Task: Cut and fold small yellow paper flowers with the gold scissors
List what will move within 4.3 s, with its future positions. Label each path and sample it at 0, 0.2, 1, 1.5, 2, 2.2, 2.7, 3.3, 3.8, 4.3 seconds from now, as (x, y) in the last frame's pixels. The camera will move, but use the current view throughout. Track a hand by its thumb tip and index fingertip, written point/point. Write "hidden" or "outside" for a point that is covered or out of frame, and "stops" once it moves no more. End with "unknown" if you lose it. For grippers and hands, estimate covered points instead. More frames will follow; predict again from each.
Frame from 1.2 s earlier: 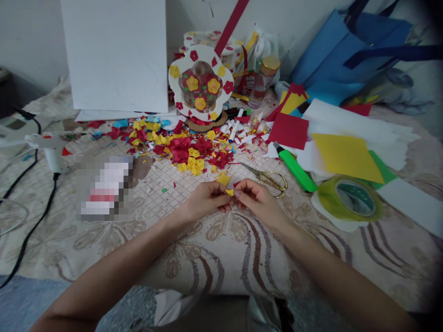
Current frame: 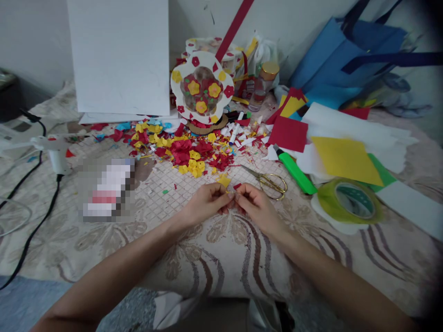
right hand: (234, 194)/(237, 202) (232, 195)/(238, 204) (235, 195)/(235, 198) (234, 194)/(235, 198) (236, 193)/(236, 195) (235, 194)/(235, 196) (235, 192)/(235, 189) (237, 196)/(234, 199) (237, 198)/(234, 192) (237, 195)/(234, 193)

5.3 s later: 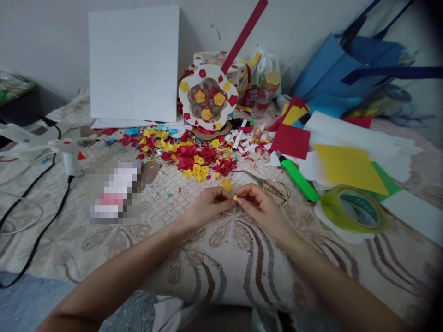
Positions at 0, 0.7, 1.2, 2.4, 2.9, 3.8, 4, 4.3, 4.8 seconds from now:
small folded yellow paper piece: (235, 197) (235, 199) (238, 205) (236, 200) (235, 200) (237, 200) (236, 202) (237, 204) (235, 209)
right hand: (239, 199)/(237, 196) (242, 202)/(238, 204) (242, 202)/(237, 205) (239, 200)/(238, 201) (239, 199)/(239, 200) (239, 195)/(238, 203) (238, 199)/(241, 205) (239, 200)/(239, 211) (237, 206)/(240, 213)

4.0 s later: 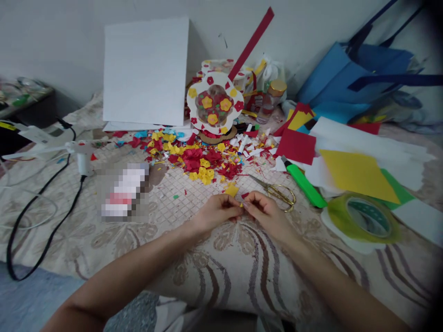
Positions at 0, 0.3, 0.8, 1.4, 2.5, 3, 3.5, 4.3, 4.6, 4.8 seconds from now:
gold scissors: (272, 191) (272, 191) (272, 191) (272, 191) (272, 191) (272, 191) (272, 190) (262, 200) (259, 202) (259, 204)
right hand: (243, 203)/(246, 208) (244, 204)/(244, 215) (242, 210)/(245, 217) (242, 210)/(245, 218) (244, 206)/(245, 215) (246, 204)/(246, 213) (273, 192)/(278, 193) (245, 208)/(248, 210) (245, 210)/(247, 213) (244, 212)/(246, 215)

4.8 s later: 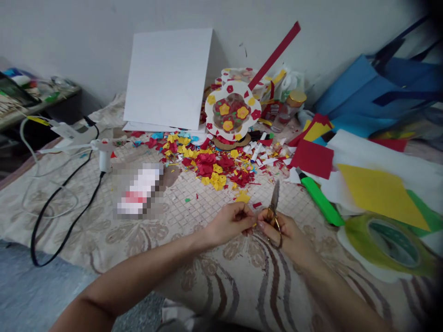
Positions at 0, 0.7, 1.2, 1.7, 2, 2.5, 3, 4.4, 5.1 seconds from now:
small folded yellow paper piece: (255, 220) (250, 207) (249, 201) (248, 201) (249, 201) (249, 202) (249, 203) (247, 206) (247, 207)
gold scissors: (273, 216) (270, 220) (264, 228) (264, 228) (265, 227) (265, 228) (265, 228) (267, 229) (269, 231)
left hand: (261, 221)/(253, 224) (255, 206)/(247, 209) (253, 203)/(245, 205) (253, 205)/(246, 206) (252, 204)/(246, 206) (253, 205)/(247, 208) (252, 207)/(248, 210) (250, 211)/(245, 212) (250, 211)/(245, 212)
right hand: (257, 223)/(259, 226) (265, 224)/(257, 227) (255, 236)/(263, 242) (256, 234)/(268, 245) (255, 232)/(269, 245) (256, 234)/(270, 246) (258, 236)/(272, 247) (262, 238)/(274, 248) (261, 240)/(278, 249)

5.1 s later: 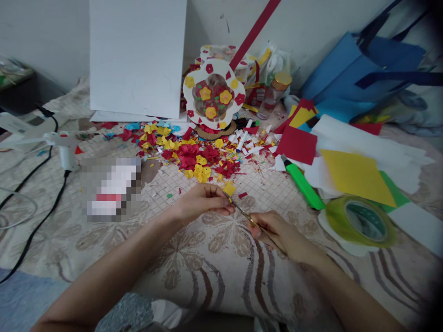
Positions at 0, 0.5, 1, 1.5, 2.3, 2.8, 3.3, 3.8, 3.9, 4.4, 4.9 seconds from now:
small folded yellow paper piece: (230, 199) (229, 200) (230, 202) (230, 203) (228, 194) (227, 195) (226, 198) (226, 200) (226, 199) (225, 199) (226, 190)
gold scissors: (253, 221) (253, 221) (255, 222) (256, 223) (259, 215) (262, 217) (257, 221) (255, 221) (255, 221) (253, 220) (258, 217)
left hand: (232, 204)/(228, 205) (232, 204)/(227, 204) (233, 205)/(228, 205) (232, 208)/(229, 208) (232, 196)/(226, 197) (230, 196)/(225, 195) (230, 193)/(224, 196) (230, 195)/(225, 197) (230, 195)/(225, 197) (229, 194)/(223, 196) (227, 190)/(223, 189)
right hand: (245, 232)/(261, 238) (246, 230)/(259, 240) (250, 234)/(261, 241) (248, 234)/(267, 240) (254, 225)/(262, 233) (261, 225)/(269, 234) (251, 231)/(271, 239) (249, 229)/(268, 237) (248, 228)/(267, 237) (246, 226)/(262, 233) (255, 223)/(261, 234)

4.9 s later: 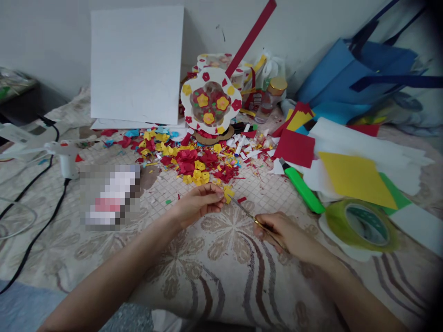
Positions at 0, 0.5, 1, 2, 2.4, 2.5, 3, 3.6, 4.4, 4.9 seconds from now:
gold scissors: (258, 222) (260, 219) (256, 222) (250, 223) stops
right hand: (254, 229)/(261, 240) (256, 226)/(263, 238) (250, 231)/(259, 239) (246, 230)/(256, 243) (246, 229)/(255, 242) (244, 228)/(254, 241) (242, 226)/(254, 237) (241, 224)/(251, 236) (241, 226)/(249, 236) (244, 232)/(258, 241)

